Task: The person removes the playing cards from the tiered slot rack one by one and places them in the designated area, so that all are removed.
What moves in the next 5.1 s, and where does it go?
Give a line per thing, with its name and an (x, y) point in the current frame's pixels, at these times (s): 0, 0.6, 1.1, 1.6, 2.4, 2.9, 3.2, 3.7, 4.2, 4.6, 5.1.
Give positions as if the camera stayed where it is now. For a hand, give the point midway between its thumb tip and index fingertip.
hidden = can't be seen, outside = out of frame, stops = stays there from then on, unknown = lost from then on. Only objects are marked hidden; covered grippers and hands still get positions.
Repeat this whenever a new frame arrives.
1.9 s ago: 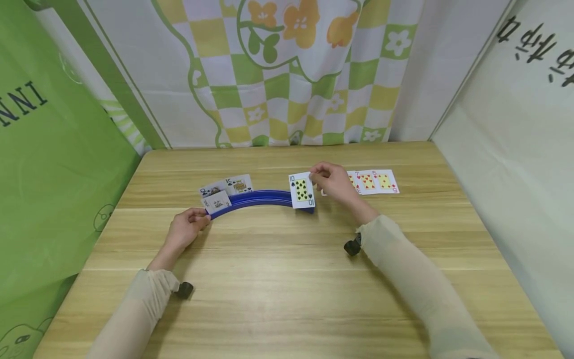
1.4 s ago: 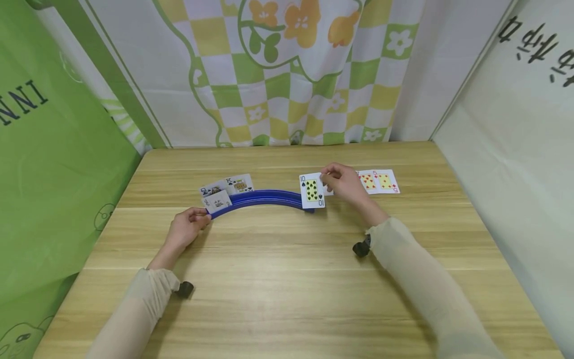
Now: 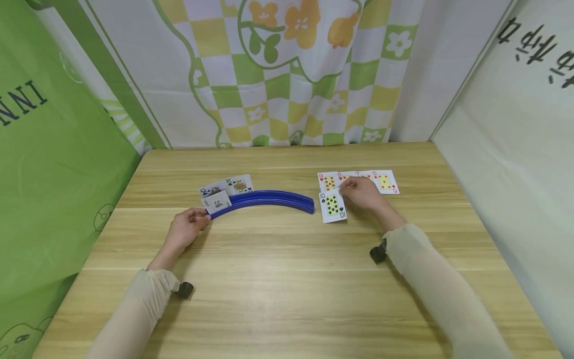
right hand: (343, 189) (347, 195) (346, 194) (341, 188) (327, 182) (316, 180) (309, 181) (299, 180) (290, 182) (285, 181) (278, 180)

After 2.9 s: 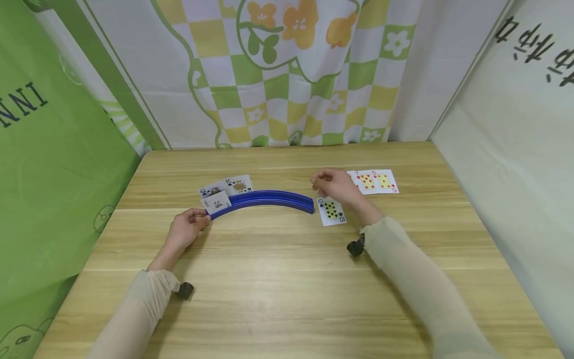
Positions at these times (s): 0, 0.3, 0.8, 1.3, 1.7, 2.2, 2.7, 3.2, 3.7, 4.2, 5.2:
right hand: (315, 180) (308, 180) (298, 180) (290, 182) (284, 181) (278, 180) (272, 181) (265, 181) (259, 180) (254, 179) (259, 173)

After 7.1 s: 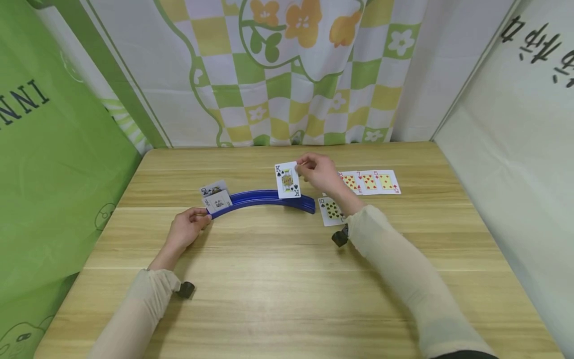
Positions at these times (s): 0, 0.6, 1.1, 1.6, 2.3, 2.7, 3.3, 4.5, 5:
king of spades playing card: (287, 179) (298, 180) (307, 181) (317, 182) (331, 185) (339, 187) (348, 193) (354, 208) (354, 210)
right hand: (299, 167) (310, 167) (319, 168) (329, 169) (344, 171) (352, 173) (360, 179) (366, 196) (366, 195)

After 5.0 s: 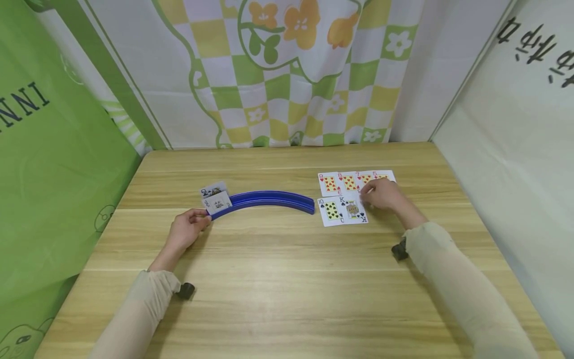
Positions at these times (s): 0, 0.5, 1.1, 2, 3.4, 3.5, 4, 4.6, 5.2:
right hand: (365, 195) (358, 190) (344, 187) (322, 186) (290, 187) (287, 188) (274, 190) (262, 192) (251, 193)

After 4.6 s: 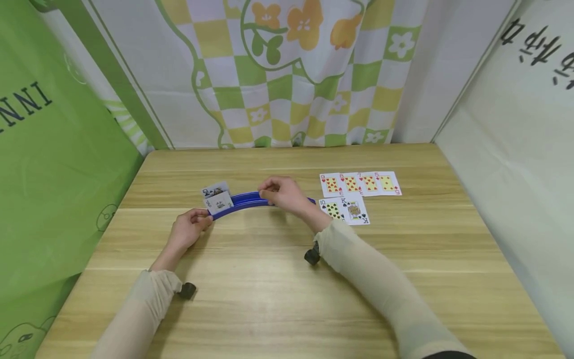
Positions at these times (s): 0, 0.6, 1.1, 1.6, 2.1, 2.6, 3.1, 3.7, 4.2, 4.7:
black-and-white joker playing card: (219, 203) (219, 203) (219, 203) (219, 203) (219, 203) (220, 204) (224, 203) (239, 204) (250, 200) (264, 195)
right hand: (263, 192) (252, 194) (244, 195) (238, 195) (232, 195) (233, 197) (235, 192) (248, 188) (260, 184) (274, 179)

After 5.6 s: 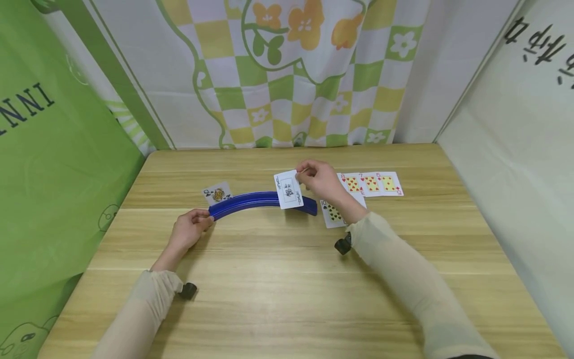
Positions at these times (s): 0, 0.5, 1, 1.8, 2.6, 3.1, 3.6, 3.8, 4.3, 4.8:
black-and-white joker playing card: (289, 189) (301, 188) (314, 185) (334, 185) (352, 189) (363, 192) (372, 195) (375, 197) (378, 205) (379, 210)
right hand: (300, 174) (313, 173) (327, 169) (347, 171) (366, 175) (377, 178) (386, 182) (388, 184) (389, 191) (392, 199)

